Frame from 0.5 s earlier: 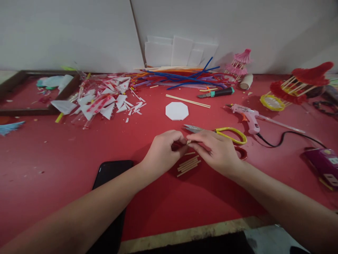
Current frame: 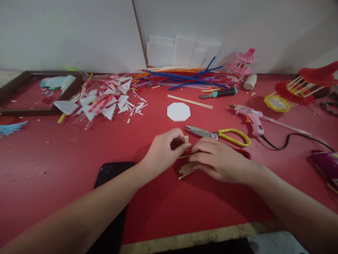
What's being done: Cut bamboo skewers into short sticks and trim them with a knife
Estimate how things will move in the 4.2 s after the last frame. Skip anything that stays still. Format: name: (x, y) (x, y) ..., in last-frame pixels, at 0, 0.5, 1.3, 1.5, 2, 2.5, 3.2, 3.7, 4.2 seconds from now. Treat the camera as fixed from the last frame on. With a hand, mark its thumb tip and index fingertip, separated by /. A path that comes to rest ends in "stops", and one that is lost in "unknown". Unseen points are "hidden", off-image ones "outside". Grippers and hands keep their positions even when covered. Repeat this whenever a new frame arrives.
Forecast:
pair of short bamboo sticks: (186, 141) (186, 141) (189, 144) (190, 145) (191, 145) (192, 144) (191, 145) (192, 147) (194, 153)
single short bamboo stick: (187, 174) (190, 177) (196, 144) (195, 145) (194, 144) (194, 143) (193, 145) (194, 146) (198, 154)
left hand: (189, 145)/(185, 147) (190, 144)/(185, 147) (187, 148)/(188, 149) (185, 148)/(187, 150) (179, 149)/(187, 149) (182, 149)/(188, 149) (182, 150)/(189, 148) (188, 150)/(191, 150) (199, 158)/(193, 155)
right hand: (197, 165)/(191, 165) (196, 175)/(196, 176) (195, 147)/(191, 146) (193, 147)/(193, 149) (189, 146)/(196, 150) (189, 146)/(199, 151) (199, 145)/(193, 144) (196, 147)/(193, 146) (196, 149)/(196, 146)

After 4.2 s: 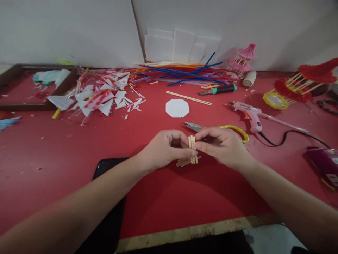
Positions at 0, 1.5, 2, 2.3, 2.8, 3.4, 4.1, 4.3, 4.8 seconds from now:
scissors with yellow and red handles: (223, 128) (223, 128) (223, 128) (223, 128) (223, 128) (217, 133) (218, 126) (223, 143) (225, 148)
pair of short bamboo sticks: (192, 149) (185, 135) (183, 133) (186, 137) (185, 136) (187, 138) (187, 147) (188, 147) (191, 147)
single short bamboo stick: (195, 150) (196, 142) (195, 170) (195, 170) (191, 176) (192, 167) stops
left hand: (197, 154)/(191, 151) (194, 139)/(183, 137) (189, 137)/(183, 136) (188, 141)/(186, 142) (187, 141)/(185, 142) (188, 142)/(185, 144) (194, 154)/(186, 152) (195, 155)/(188, 153) (193, 160)/(195, 154)
right hand: (194, 145)/(194, 142) (200, 158)/(200, 149) (204, 169)/(202, 170) (197, 176)/(198, 168) (201, 174)/(200, 177) (238, 145)/(236, 142) (219, 144)/(227, 140) (225, 160)/(229, 156) (229, 169)/(235, 159)

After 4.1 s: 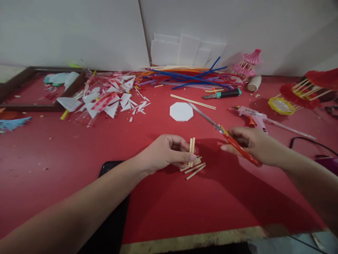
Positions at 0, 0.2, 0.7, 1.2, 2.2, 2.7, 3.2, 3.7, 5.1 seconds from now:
scissors with yellow and red handles: (224, 131) (229, 149) (231, 154) (228, 150) (224, 143) (207, 126) (206, 125) (203, 126) (204, 118)
pair of short bamboo sticks: (192, 151) (192, 152) (196, 151) (196, 153) (193, 145) (178, 133) (176, 132) (178, 131) (169, 126)
left hand: (199, 158)/(190, 157) (199, 160)/(193, 158) (197, 164)/(199, 159) (198, 161)/(201, 156) (197, 154)/(191, 153) (184, 135)/(176, 135) (180, 134)/(176, 136) (180, 134)/(176, 138) (171, 128)/(172, 128)
right hand: (224, 148)/(231, 145) (229, 166)/(234, 162) (234, 175)/(241, 165) unknown

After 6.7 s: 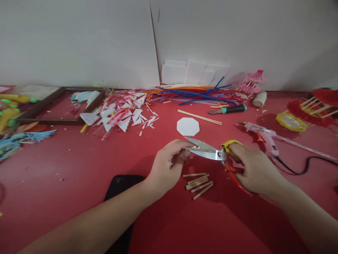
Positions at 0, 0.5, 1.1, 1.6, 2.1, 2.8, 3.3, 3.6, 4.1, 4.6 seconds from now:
scissors with yellow and red handles: (223, 156) (223, 159) (203, 136) (190, 129) (230, 153) (233, 166) (243, 167) (243, 167) (243, 167) (246, 158)
pair of short bamboo sticks: (192, 149) (193, 151) (173, 140) (165, 135) (178, 143) (191, 155) (193, 163) (196, 167) hidden hidden
bunch of short bamboo sticks: (198, 183) (198, 183) (198, 183) (198, 183) (198, 183) (198, 183) (198, 183) (198, 183) (200, 175) (203, 167)
left hand: (187, 152)/(195, 149) (185, 155)/(196, 153) (174, 140)/(175, 141) (168, 136)/(169, 134) (181, 142)/(178, 130) (192, 156)/(195, 149) (194, 161)/(202, 152) (196, 161)/(206, 157) (207, 181)/(201, 165) (200, 175)/(203, 160)
right hand: (229, 166)/(225, 156) (224, 167)/(227, 164) (211, 139)/(212, 142) (197, 133)/(201, 136) (232, 160)/(236, 161) (226, 143)/(235, 155) (210, 185)/(206, 170) (207, 185)/(204, 177) (212, 174)/(205, 172) (228, 154)/(215, 149)

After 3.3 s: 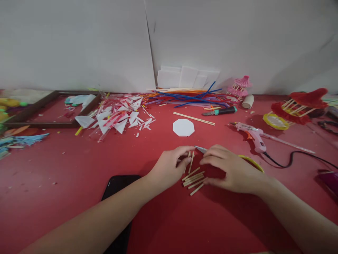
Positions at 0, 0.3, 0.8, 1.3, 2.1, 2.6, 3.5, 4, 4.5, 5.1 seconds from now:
scissors with yellow and red handles: (237, 160) (237, 160) (237, 160) (238, 154) stops
bunch of short bamboo sticks: (193, 179) (194, 179) (196, 172) (198, 165) (192, 157) (193, 154) (195, 156) (195, 158) (194, 157) (191, 155)
left hand: (190, 159)/(197, 150) (192, 159)/(201, 155) (203, 177)/(197, 163) (196, 173)/(198, 159) (195, 151)/(196, 154) (205, 158)/(203, 157) (207, 160)/(204, 160) (209, 162)/(208, 157) (207, 160)/(206, 156) (199, 155)/(202, 152)
right hand: (206, 181)/(202, 167) (203, 182)/(200, 174) (207, 171)/(201, 170) (221, 152)/(210, 148) (208, 148)/(203, 150) (202, 152)/(202, 152) (205, 159)/(200, 148) (206, 159)/(201, 146) (207, 158)/(206, 155) (194, 177)/(196, 145)

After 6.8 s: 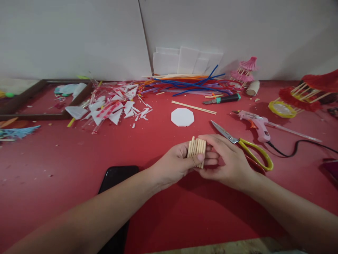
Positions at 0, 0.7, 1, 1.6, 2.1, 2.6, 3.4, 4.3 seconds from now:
bunch of short bamboo sticks: (197, 151) (197, 153) (199, 154) (199, 156) stops
left hand: (213, 157)/(217, 150) (213, 155)/(217, 150) (213, 156)/(218, 152) (216, 161)/(219, 156) (211, 159)/(216, 151) (216, 160)/(217, 156) (216, 157)/(211, 158) (212, 157)/(214, 155)
right hand: (201, 165)/(199, 140) (192, 170)/(194, 136) (194, 169)/(196, 142) (195, 169)/(194, 142) (194, 175)/(195, 137) (192, 175)/(194, 135) (190, 169)/(191, 142) (192, 182)/(196, 130)

